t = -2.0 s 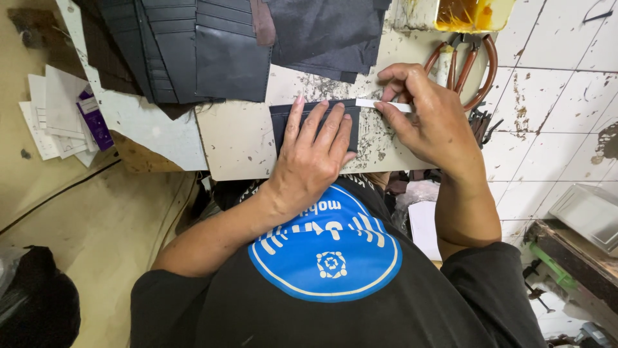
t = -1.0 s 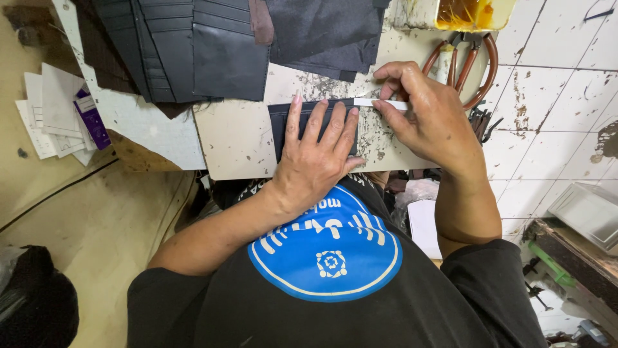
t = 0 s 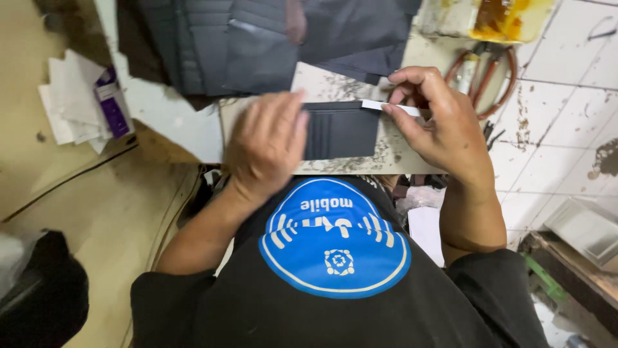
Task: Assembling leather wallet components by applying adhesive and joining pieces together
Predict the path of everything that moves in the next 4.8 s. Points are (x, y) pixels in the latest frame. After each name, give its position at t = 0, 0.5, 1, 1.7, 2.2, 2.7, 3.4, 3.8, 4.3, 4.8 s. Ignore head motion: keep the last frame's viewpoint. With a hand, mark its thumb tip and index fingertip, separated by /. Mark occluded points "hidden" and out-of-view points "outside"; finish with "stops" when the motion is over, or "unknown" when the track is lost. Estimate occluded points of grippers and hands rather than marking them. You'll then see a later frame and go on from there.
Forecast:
thin white strip: (390, 108) (320, 113) stops
left hand: (307, 115)/(306, 94) (290, 107)/(276, 87) (288, 107)/(275, 86) (287, 115)/(281, 96) (285, 114)/(287, 109) (285, 114)/(286, 108) (291, 137)/(294, 125) (293, 138)/(293, 119) stops
right hand: (387, 108)/(392, 81) (316, 111)/(315, 88) (314, 113)/(312, 87) (313, 112)/(312, 89) (314, 111)/(311, 89) (314, 110)/(310, 87) stops

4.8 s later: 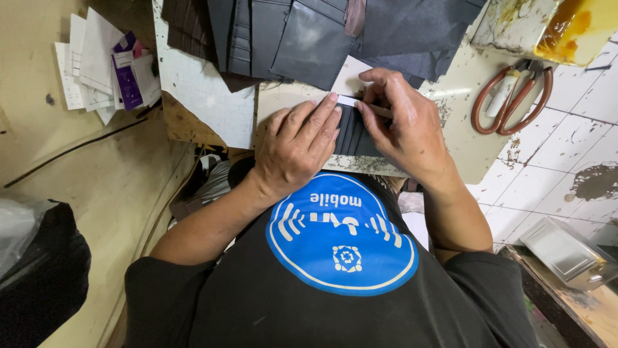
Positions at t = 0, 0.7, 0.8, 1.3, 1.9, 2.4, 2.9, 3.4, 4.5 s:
thin white strip: (365, 106) (366, 104) (366, 104) (365, 104) (366, 105) (446, 121) (435, 116) (444, 114) (465, 98)
left hand: (335, 129)/(341, 109) (336, 132)/(340, 109) (336, 132)/(341, 108) (335, 132)/(341, 106) (337, 131)/(341, 107) (401, 140)/(402, 124) (416, 140)/(421, 119) (408, 146)/(416, 121) (347, 136)/(347, 107)
right hand: (362, 103)/(363, 77) (362, 102)/(365, 77) (361, 102)/(365, 77) (362, 102)/(363, 75) (365, 102)/(367, 77) (453, 118)/(467, 91) (446, 115)/(457, 85) (453, 112)/(462, 88) (412, 132)/(418, 125)

